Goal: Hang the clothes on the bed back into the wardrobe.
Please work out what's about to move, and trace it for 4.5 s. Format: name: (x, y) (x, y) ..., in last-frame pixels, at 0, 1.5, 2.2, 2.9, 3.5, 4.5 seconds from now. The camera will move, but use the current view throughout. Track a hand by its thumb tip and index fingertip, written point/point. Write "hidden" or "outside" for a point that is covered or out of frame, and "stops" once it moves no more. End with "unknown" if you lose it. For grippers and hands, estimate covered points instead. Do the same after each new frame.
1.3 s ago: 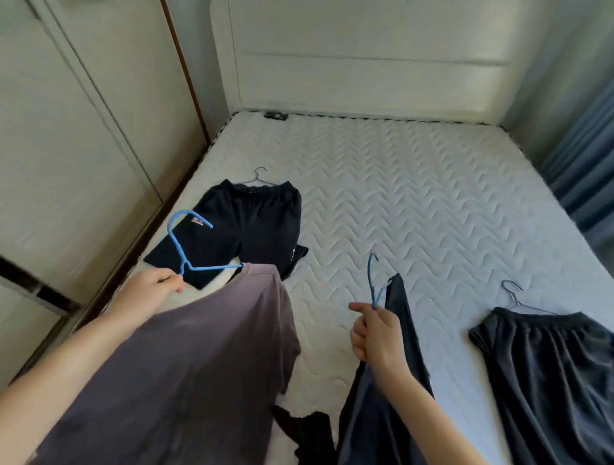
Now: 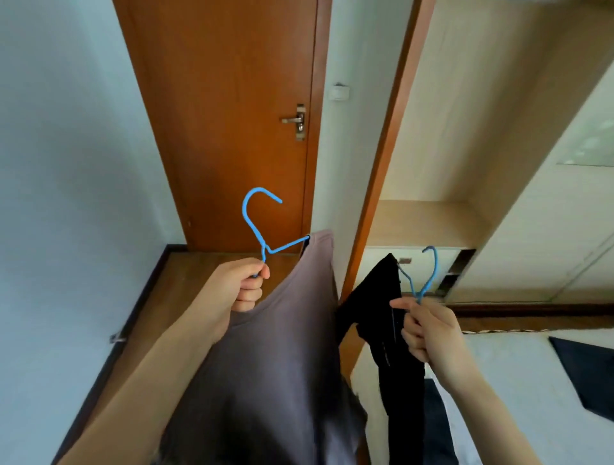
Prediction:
mauve T-shirt on a blue hanger: (273, 369) (395, 202) (457, 132) (459, 85) (467, 91) (486, 99)
black T-shirt on a blue hanger: (395, 369) (435, 189) (508, 127) (525, 91) (536, 96) (534, 99)
left hand: (261, 262)/(260, 275) (408, 143)/(407, 142) (474, 81)/(478, 79) (495, 23)/(500, 23) (510, 29)/(513, 27) (524, 32)/(530, 30)
right hand: (412, 305)/(393, 305) (463, 153)/(452, 156) (540, 83)/(530, 86) (565, 21)/(561, 20) (565, 33)/(565, 35) (563, 32)/(559, 34)

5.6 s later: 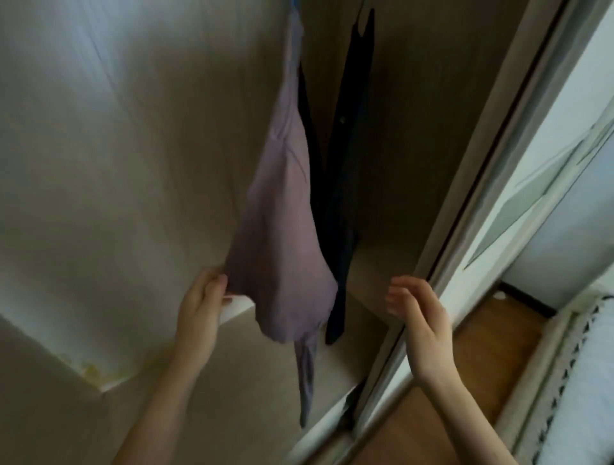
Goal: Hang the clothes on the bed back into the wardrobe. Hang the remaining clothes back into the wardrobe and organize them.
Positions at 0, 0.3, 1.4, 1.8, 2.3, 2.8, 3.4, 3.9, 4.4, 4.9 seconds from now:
left hand: (224, 276)/(234, 271) outside (510, 370)/(515, 381) (596, 343)/(599, 349) outside outside outside outside outside outside
right hand: (401, 289)/(389, 285) (406, 463)/(389, 464) outside outside outside outside outside outside outside outside

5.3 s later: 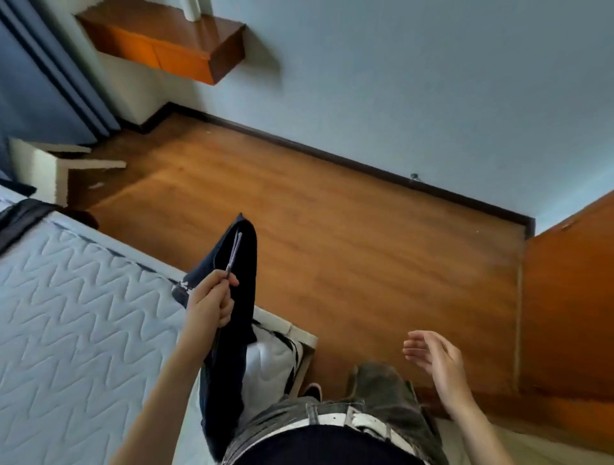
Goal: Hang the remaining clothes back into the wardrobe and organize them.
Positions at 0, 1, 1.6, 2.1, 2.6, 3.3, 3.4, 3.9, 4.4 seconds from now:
navy shorts on a purple hanger: (228, 331) (245, 167) (143, 96) (91, 97) (9, 97) outside outside outside outside
black trousers on a purple hanger: (24, 219) (24, 219) (24, 219) (24, 219) (24, 219) (24, 219) (24, 219) (24, 219) outside
left hand: (225, 282)/(234, 287) (227, 158)/(235, 156) (123, 103)/(131, 99) (79, 109)/(84, 102) outside outside outside outside outside
right hand: (424, 334)/(408, 341) (295, 111)/(293, 120) (197, 66)/(197, 73) (90, 63)/(91, 68) (10, 65)/(13, 69) outside outside outside outside

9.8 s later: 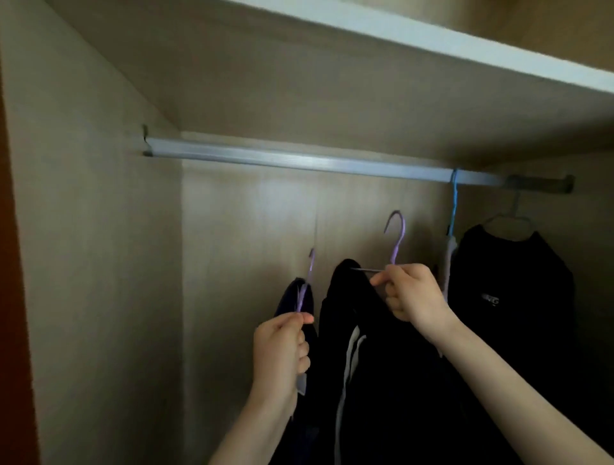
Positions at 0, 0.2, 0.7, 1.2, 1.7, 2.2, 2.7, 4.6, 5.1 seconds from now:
black T-shirt on a blue hanger: (513, 321) (513, 321) (513, 321) (513, 321) (513, 321) (513, 321) (513, 321) (512, 339) (490, 323)
navy shorts on a purple hanger: (297, 398) (316, 341) (312, 290) (286, 305) (276, 309) (278, 315) (275, 297) stops
black trousers on a purple hanger: (384, 379) (387, 327) (362, 292) (358, 308) (352, 310) (351, 319) (361, 310) (350, 312) (350, 312)
left hand: (299, 321)/(313, 322) (311, 250)/(324, 251) (297, 192)/(305, 190) (276, 208)/(285, 207) (262, 208)/(271, 204) (266, 211)/(274, 206) (257, 180)/(254, 201) unknown
right hand: (386, 270)/(374, 283) (380, 221)/(369, 228) (369, 187)/(352, 196) (361, 205)/(350, 215) (361, 204)/(349, 215) (364, 203)/(349, 214) (363, 206)/(350, 217) (494, 212)/(511, 198) (504, 252)/(501, 237)

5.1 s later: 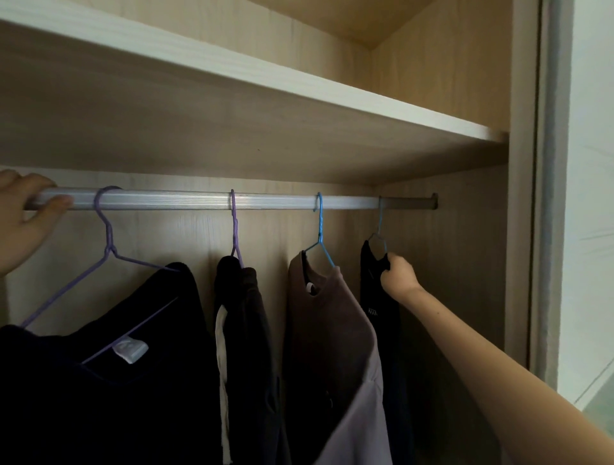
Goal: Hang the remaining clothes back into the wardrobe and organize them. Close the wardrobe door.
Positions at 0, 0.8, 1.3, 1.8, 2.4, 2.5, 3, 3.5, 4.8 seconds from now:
black T-shirt on a blue hanger: (386, 350) (370, 303) stops
navy shorts on a purple hanger: (115, 388) (115, 388) (115, 388) (46, 458) (102, 441) (105, 445) outside stops
black trousers on a purple hanger: (249, 369) (255, 378) (260, 375) (227, 402) stops
white sliding wardrobe door: (583, 240) (583, 240) (583, 240) (583, 240) (583, 240) (583, 240) (583, 240) (583, 240) outside
right hand: (390, 273)/(387, 258) (232, 250)/(240, 260) (253, 260)/(246, 263) (76, 268)/(82, 283) (110, 285)/(115, 281) (115, 283)/(115, 290) (136, 419)/(132, 389) outside outside

